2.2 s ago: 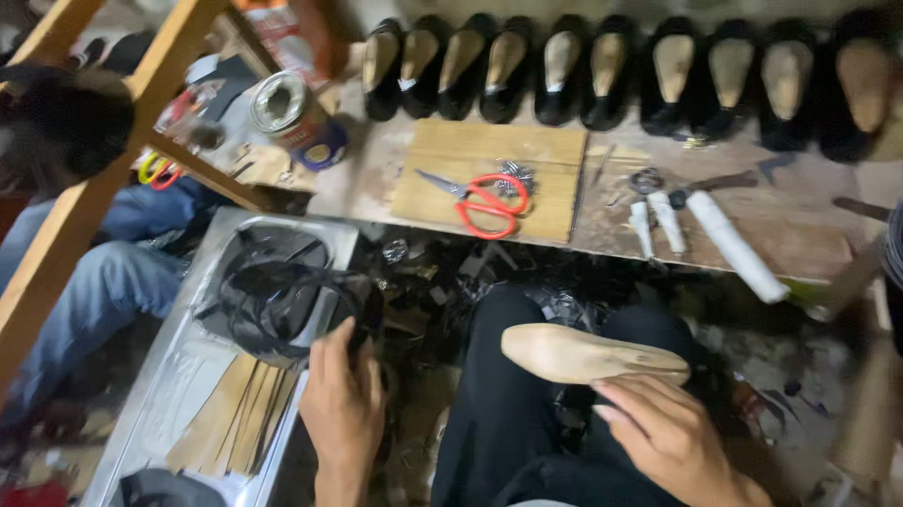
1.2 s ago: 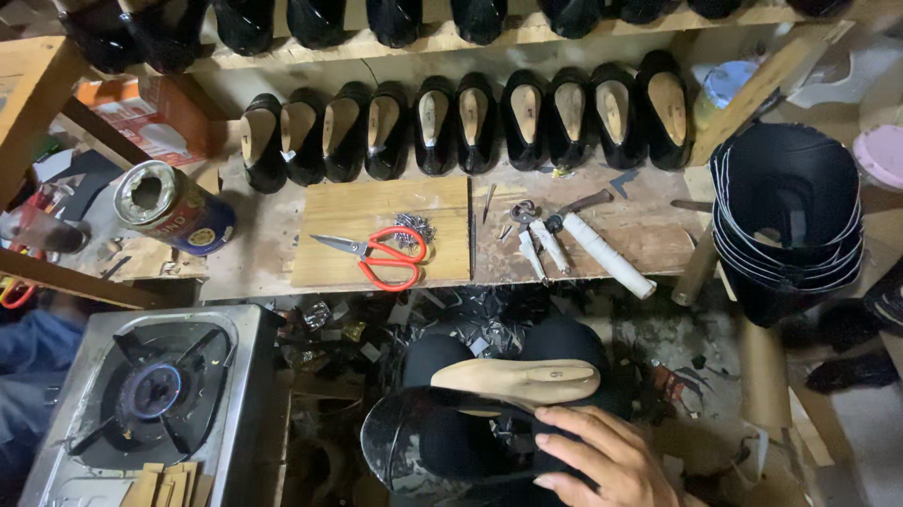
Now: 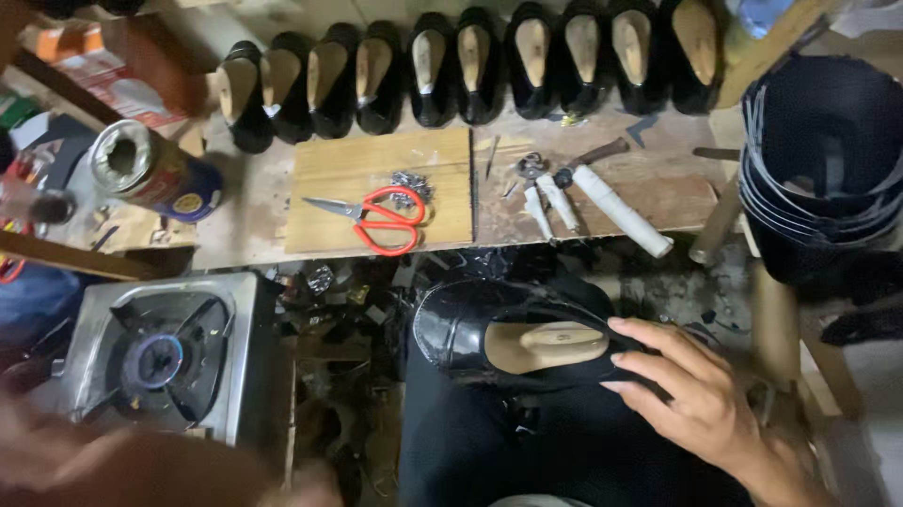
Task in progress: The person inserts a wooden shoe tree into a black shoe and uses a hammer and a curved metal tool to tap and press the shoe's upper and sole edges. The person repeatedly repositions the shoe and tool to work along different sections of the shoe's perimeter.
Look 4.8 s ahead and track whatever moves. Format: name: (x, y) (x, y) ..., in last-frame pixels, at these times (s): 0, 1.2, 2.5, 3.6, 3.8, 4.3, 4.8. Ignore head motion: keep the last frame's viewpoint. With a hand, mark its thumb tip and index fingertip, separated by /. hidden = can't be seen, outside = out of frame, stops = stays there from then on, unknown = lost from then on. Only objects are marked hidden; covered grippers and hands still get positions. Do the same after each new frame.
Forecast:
black leather shoe upper: (501, 335) (507, 353) (514, 369) stops
wooden shoe last: (543, 345) (537, 346) (543, 363) (538, 376) (537, 381) (543, 379) (542, 375)
right hand: (613, 390)/(620, 360) (598, 358)/(590, 323) (606, 377)/(603, 335) (622, 419)/(608, 357) (617, 414)/(602, 375) (621, 401)/(611, 363) (626, 372)/(614, 362)

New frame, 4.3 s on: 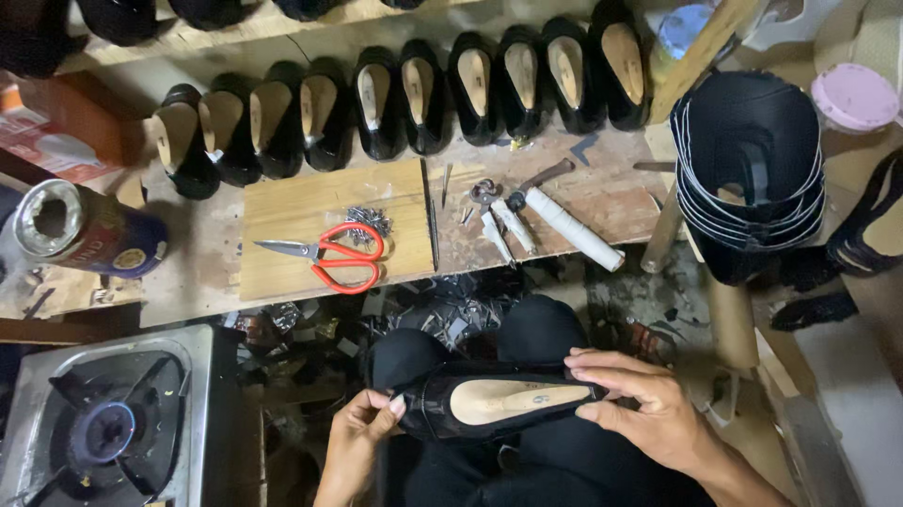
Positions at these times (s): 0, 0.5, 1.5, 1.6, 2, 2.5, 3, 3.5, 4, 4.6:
black leather shoe upper: (487, 397) (487, 392) (506, 363) (506, 362) (498, 440) (487, 445) (482, 434) (526, 449) (569, 480) (536, 433)
wooden shoe last: (511, 400) (511, 392) (525, 335) (519, 327) (500, 446) (487, 445) (482, 437) (523, 444) (568, 476) hidden
lasting pincers with white-wrapped handles: (498, 220) (498, 220) (498, 220) (498, 220) (498, 220) (498, 220) (477, 196) (572, 438) (626, 491) (582, 433)
left hand: (397, 404)/(396, 412) (407, 399)/(401, 405) (445, 399)/(446, 410) (448, 401)/(449, 413) (478, 407)/(473, 372) (464, 397)/(463, 378) (467, 391)/(461, 369) (524, 434)/(511, 397) (575, 491)/(563, 443) (543, 441)/(535, 402)
right hand: (589, 410)/(576, 373) (592, 380)/(580, 371) (476, 420)/(469, 393) (487, 410)/(482, 385) (492, 415)/(485, 385) (493, 310)/(493, 284) (474, 210)/(482, 171) (600, 456)/(567, 443) (650, 498)/(641, 505) (579, 453)/(592, 447)

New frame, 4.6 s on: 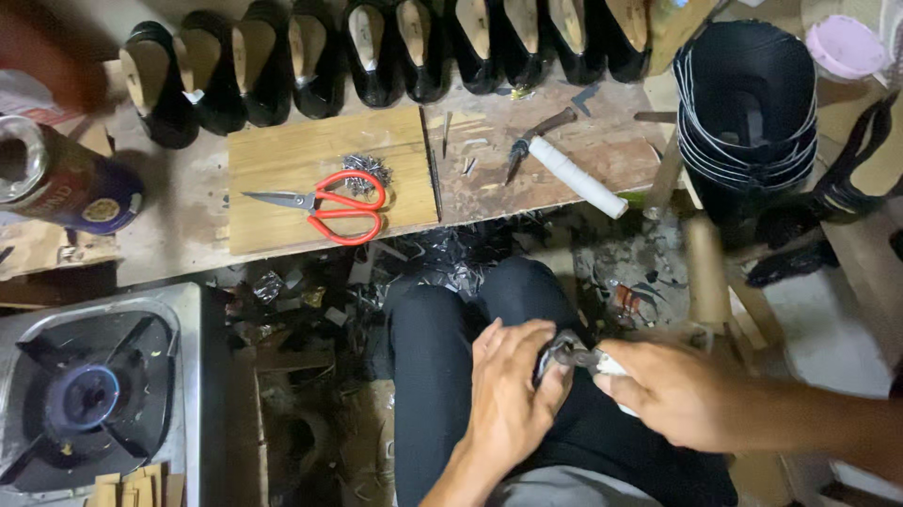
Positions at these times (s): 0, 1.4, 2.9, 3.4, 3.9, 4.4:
black leather shoe upper: (553, 363) (529, 382) (516, 389) (516, 387) (507, 370) (510, 370)
wooden shoe last: hidden (534, 389) (518, 388) (517, 389) (507, 371) (512, 373)
lasting pincers with white-wrapped handles: (595, 363) (566, 347) (548, 354) (540, 347) (589, 349) (558, 366)
left hand: (560, 370)/(551, 335) (528, 350)/(529, 310) (511, 327)/(513, 320) (499, 339)/(503, 308) (493, 339)/(491, 301) (490, 343)/(493, 299)
right hand: (593, 381)/(603, 377) (570, 358)/(580, 359) (554, 376)/(571, 376) (539, 362)/(550, 373) (566, 363)/(562, 350) (536, 367)/(545, 362)

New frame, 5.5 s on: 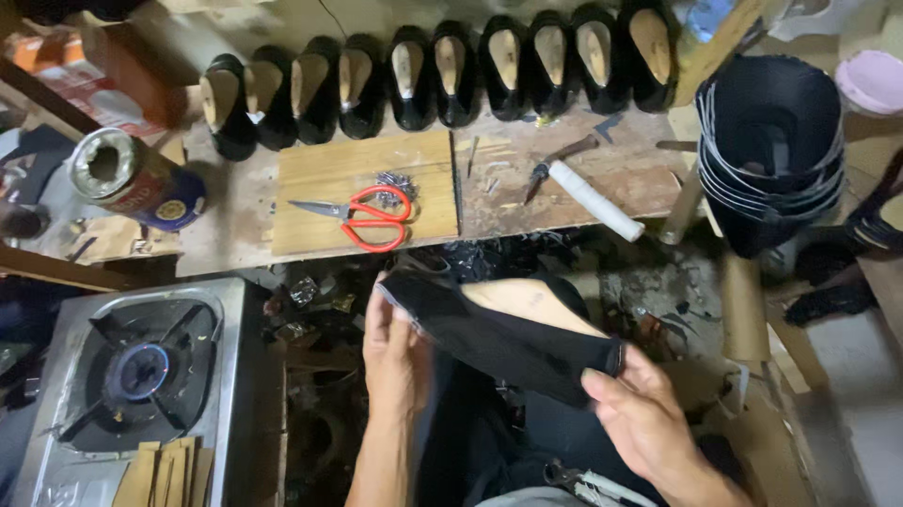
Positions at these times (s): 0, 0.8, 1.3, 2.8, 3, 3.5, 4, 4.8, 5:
black leather shoe upper: (494, 341) (485, 335) (483, 321) (525, 410) (524, 411) (514, 329) (512, 337) (502, 339) (505, 344)
wooden shoe last: (522, 303) (494, 326) (499, 320) (530, 461) (532, 461) (532, 324) (538, 331) (502, 339) (505, 344)
lasting pincers with white-wrapped handles: (586, 486) (586, 486) (586, 486) hidden hidden (582, 485) (592, 373) (567, 330) (572, 330)
left hand: (401, 314)/(397, 278) (441, 333)/(448, 314) (443, 314)/(446, 287) (474, 397)/(501, 385) (460, 398)/(564, 411) (539, 374)/(509, 328) (545, 366)/(530, 318) (540, 363)/(529, 320) (544, 368)/(534, 334)
right hand: (593, 377)/(578, 340) (550, 365)/(562, 333) (556, 380)/(572, 345) (577, 395)/(573, 391) (580, 390)/(579, 387) (591, 490)/(594, 453) (603, 402)/(591, 382) (567, 338)/(568, 329) (575, 347)/(583, 343)

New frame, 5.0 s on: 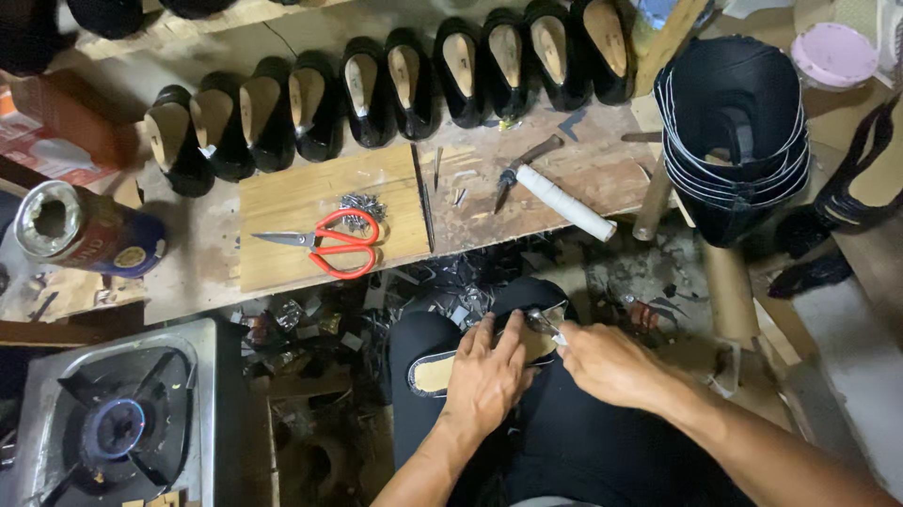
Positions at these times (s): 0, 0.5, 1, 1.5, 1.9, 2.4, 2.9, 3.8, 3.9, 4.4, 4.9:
black leather shoe upper: (488, 355) (485, 356) (485, 350) (465, 369) (493, 326) (478, 331) (499, 341) (481, 325) (483, 326) (491, 328) (496, 329)
wooden shoe last: (488, 355) (485, 356) (493, 348) (458, 365) (499, 320) (484, 339) (475, 327) (466, 318) (484, 334) (468, 317) (475, 315)
lasting pincers with white-wrapped handles: (555, 332) (560, 336) (593, 315) (659, 334) (614, 351) (484, 409) (505, 420) (481, 395) (491, 404) (504, 389) (504, 390)
left hand: (529, 375)/(515, 342) (531, 372)/(517, 340) (531, 370)/(513, 345) (551, 358)/(530, 313) (488, 322)/(468, 291) (439, 390)/(425, 364) (455, 420)/(451, 391) (446, 384)/(440, 355) (447, 378)/(442, 352) (457, 394)/(452, 360) (450, 384)/(447, 358)
right hand: (558, 350)/(566, 345) (569, 344)/(577, 343) (581, 333)/(575, 340) (640, 327)/(642, 294) (601, 370)/(587, 335) (486, 423)/(478, 411) (513, 439)/(502, 405) (497, 413)/(497, 394) (497, 417)/(491, 398) (516, 403)/(504, 387) (511, 399)/(509, 386)

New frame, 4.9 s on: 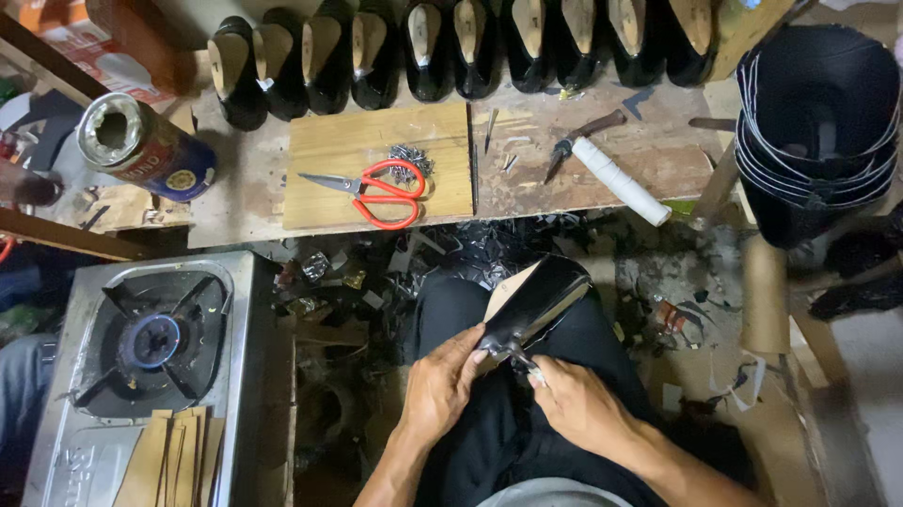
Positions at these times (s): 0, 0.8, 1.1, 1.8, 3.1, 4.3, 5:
black leather shoe upper: (533, 307) (527, 303) (524, 300) (575, 369) (542, 368) (568, 373) (571, 376)
wooden shoe last: (514, 290) (533, 312) (530, 310) (576, 380) (545, 374) (572, 387) (574, 386)
lasting pincers with white-wrapped handles: (531, 369) (532, 358) (545, 373) (626, 312) (594, 353) (615, 360) (612, 358)
left hand: (480, 355)/(479, 329) (482, 348)/(476, 304) (477, 350)/(472, 301) (493, 397)/(509, 353) (549, 356)/(527, 292) (572, 332)/(562, 300) (569, 327)/(568, 302)
right hand: (536, 380)/(535, 367) (525, 375)/(530, 365) (525, 372)/(530, 365) (642, 319)/(616, 333) (588, 367)/(581, 358) (611, 367)/(603, 361) (609, 372)/(601, 338)

